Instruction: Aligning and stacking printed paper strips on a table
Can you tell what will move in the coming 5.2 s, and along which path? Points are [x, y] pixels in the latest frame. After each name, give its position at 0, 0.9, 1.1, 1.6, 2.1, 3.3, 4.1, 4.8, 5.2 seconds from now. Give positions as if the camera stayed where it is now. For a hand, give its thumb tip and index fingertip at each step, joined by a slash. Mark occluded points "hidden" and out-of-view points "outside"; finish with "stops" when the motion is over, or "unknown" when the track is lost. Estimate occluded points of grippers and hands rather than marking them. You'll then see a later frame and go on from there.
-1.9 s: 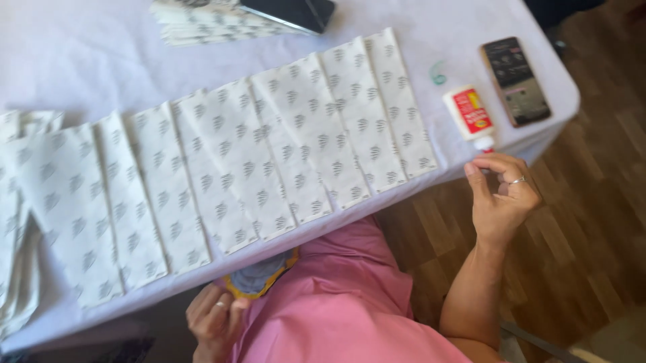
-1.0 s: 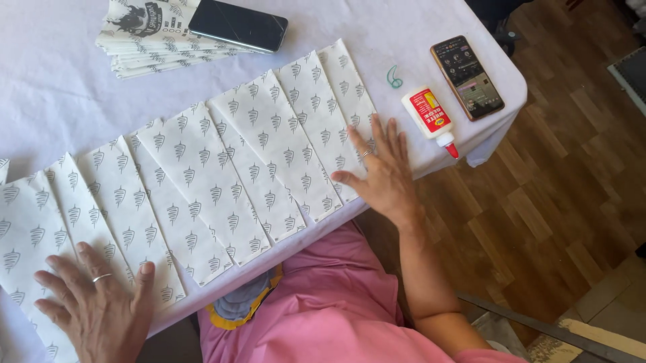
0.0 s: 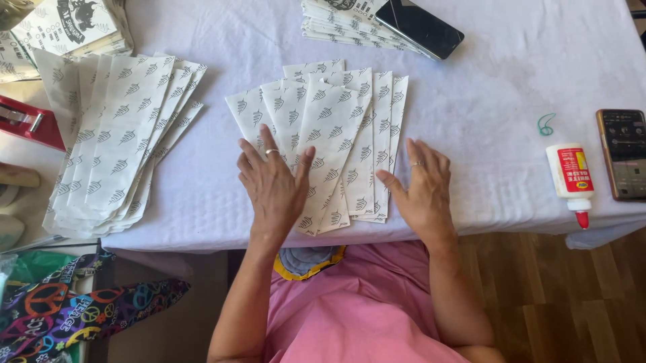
bunch of printed paper strips: [328, 141] [346, 132] [352, 131] [369, 134] [319, 126] [353, 170] [369, 168] [365, 176] [365, 173]
left hand: [313, 147]/[262, 129] [317, 133]/[272, 105] [338, 135]/[297, 104] [346, 138]/[322, 115] [325, 154]/[317, 124] [276, 179]/[240, 118] [310, 183]/[299, 132] [318, 182]/[309, 139] [316, 183]/[307, 139]
right hand: [377, 174]/[408, 140] [398, 160]/[440, 111] [381, 150]/[412, 105] [365, 157]/[382, 112] [394, 150]/[387, 146] [419, 186]/[435, 162] [497, 190]/[484, 149] [460, 192]/[461, 188] [460, 186]/[460, 182]

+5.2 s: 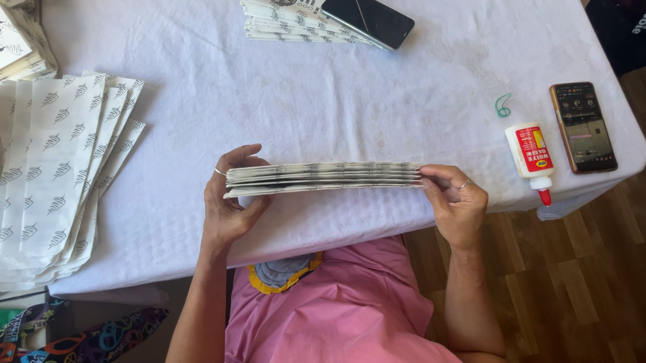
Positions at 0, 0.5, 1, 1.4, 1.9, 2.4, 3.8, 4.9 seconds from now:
bunch of printed paper strips: [323, 177] [324, 179] [322, 176] [322, 198] [386, 291] [273, 318] [317, 178] outside
black smartphone: [367, 18] [367, 18] [367, 18] [367, 18] [367, 18] [367, 18] [367, 18] outside
left hand: [274, 194]/[257, 149] [276, 193]/[259, 150] [275, 187]/[257, 148] [270, 206]/[249, 176] [414, 337]/[390, 276] outside [271, 188]/[254, 154] outside
right hand: [424, 178]/[423, 173] [427, 178]/[429, 179] [404, 196]/[424, 150] [414, 198]/[420, 189] [403, 297]/[418, 270] outside [375, 181]/[377, 154] [385, 27]/outside

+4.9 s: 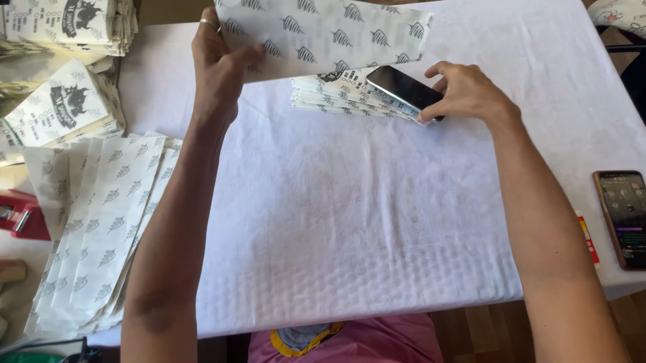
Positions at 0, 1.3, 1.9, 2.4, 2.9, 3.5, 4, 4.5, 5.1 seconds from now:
bunch of printed paper strips: [323, 35] [349, 73] [349, 77] [349, 77] [349, 77] [349, 77] [349, 77] [349, 77] hidden
black smartphone: [406, 92] [407, 84] [430, 126] stops
tapered printed paper strip: hidden hidden hidden hidden hidden [147, 214] [241, 227] [286, 233] [352, 239]
tapered printed paper strip: hidden hidden hidden hidden hidden hidden hidden [234, 243] [269, 250]
loose pile of printed paper strips: [96, 232] [96, 232] [96, 232] [96, 232] [96, 232] [172, 203] [149, 225] [117, 257] [117, 257]
left hand: [262, 52]/[239, 24] [319, 55]/[329, 69] [300, 127]/[312, 126] [312, 223]/[322, 212] [123, 226]/[105, 235] [152, 264]/[143, 227] [271, 260]/[236, 231] [270, 288]/[287, 284] [372, 327]/[371, 314]
right hand: [423, 122]/[427, 79] [408, 130]/[433, 90] [491, 208]/[505, 175] outside outside outside outside outside [384, 327]/[381, 318]

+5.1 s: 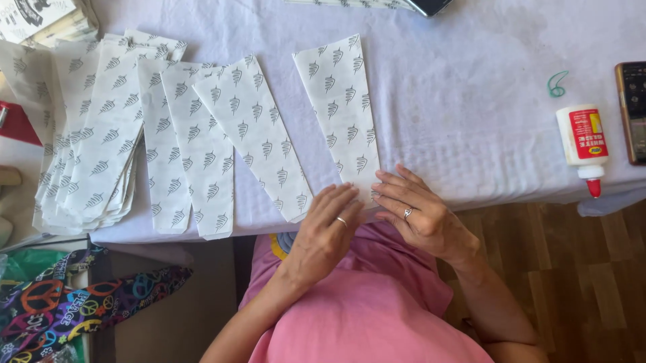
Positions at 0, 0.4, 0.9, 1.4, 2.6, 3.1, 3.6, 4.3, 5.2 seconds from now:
tapered printed paper strip: [341, 116] [357, 120] [355, 119] [355, 118] [474, 103] [474, 103] [474, 103] [477, 97] [521, 105]
tapered printed paper strip: [254, 133] [254, 133] [254, 133] [254, 133] [364, 123] [362, 118] [362, 115] [407, 108] [473, 104]
left hand: [363, 213]/[362, 201] [369, 212]/[367, 205] [360, 200]/[364, 198] [355, 200]/[360, 197] [369, 200]/[369, 191] [374, 209]/[371, 204] [373, 198]/[371, 195] [401, 198]/[414, 174] [408, 174]/[419, 156]
right hand: [374, 209]/[372, 200] [376, 209]/[377, 206] [374, 200]/[382, 203] [379, 200]/[380, 200] [418, 200]/[418, 195] [380, 208]/[383, 201] [379, 198]/[387, 199] [481, 179]/[481, 164] [532, 179]/[534, 162]

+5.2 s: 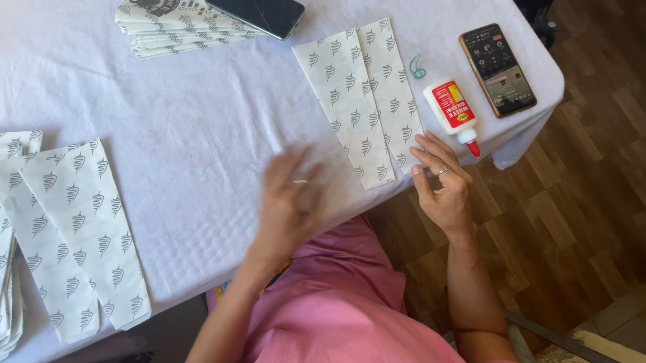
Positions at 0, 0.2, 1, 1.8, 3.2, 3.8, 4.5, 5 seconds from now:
tapered printed paper strip: [89, 230] [87, 225] [239, 156] [251, 148] [310, 122] stops
tapered printed paper strip: [48, 252] [48, 252] [48, 252] [48, 252] [48, 252] [48, 221] [217, 171] [218, 166]
left hand: [309, 192]/[313, 173] [129, 253]/[126, 197] [272, 214]/[269, 202] [293, 227]/[289, 226] [330, 202]/[336, 180] [67, 282]/[43, 229] [244, 204]/[223, 193] [255, 252]/[249, 247]
right hand: [414, 163]/[409, 148] [419, 163]/[414, 149] [296, 236]/[291, 220] [297, 224]/[301, 222] [368, 184]/[365, 172] [390, 178]/[386, 169] [284, 232]/[283, 228] [258, 249]/[257, 240]

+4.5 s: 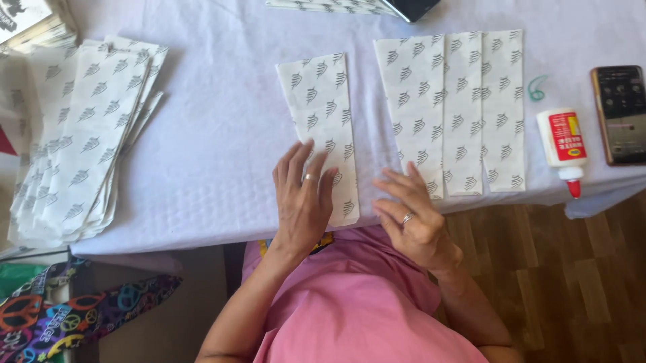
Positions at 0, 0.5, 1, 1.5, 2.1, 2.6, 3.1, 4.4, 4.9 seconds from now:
tapered printed paper strip: [323, 131] [327, 126] [324, 122] [326, 124] [371, 117] stops
tapered printed paper strip: hidden hidden hidden hidden hidden hidden [167, 108] [297, 127] [293, 127]
loose pile of printed paper strips: [79, 141] [79, 141] [79, 141] [79, 141] [79, 141] [79, 141] [71, 138] [108, 141] [108, 141]
left hand: [338, 170]/[325, 153] [336, 217]/[332, 211] [333, 206]/[330, 204] [323, 207]/[337, 193] [372, 201]/[390, 184] [228, 161]/[225, 143] [147, 155]/[135, 126] [307, 221]/[303, 206] [300, 210]/[299, 210]
right hand: [371, 207]/[371, 203] [341, 216]/[342, 207] [340, 205]/[347, 207] [377, 198]/[368, 190] [412, 192]/[415, 176] [453, 193]/[459, 180] [442, 189]/[444, 179] [310, 220]/[314, 207] [309, 212]/[315, 211]

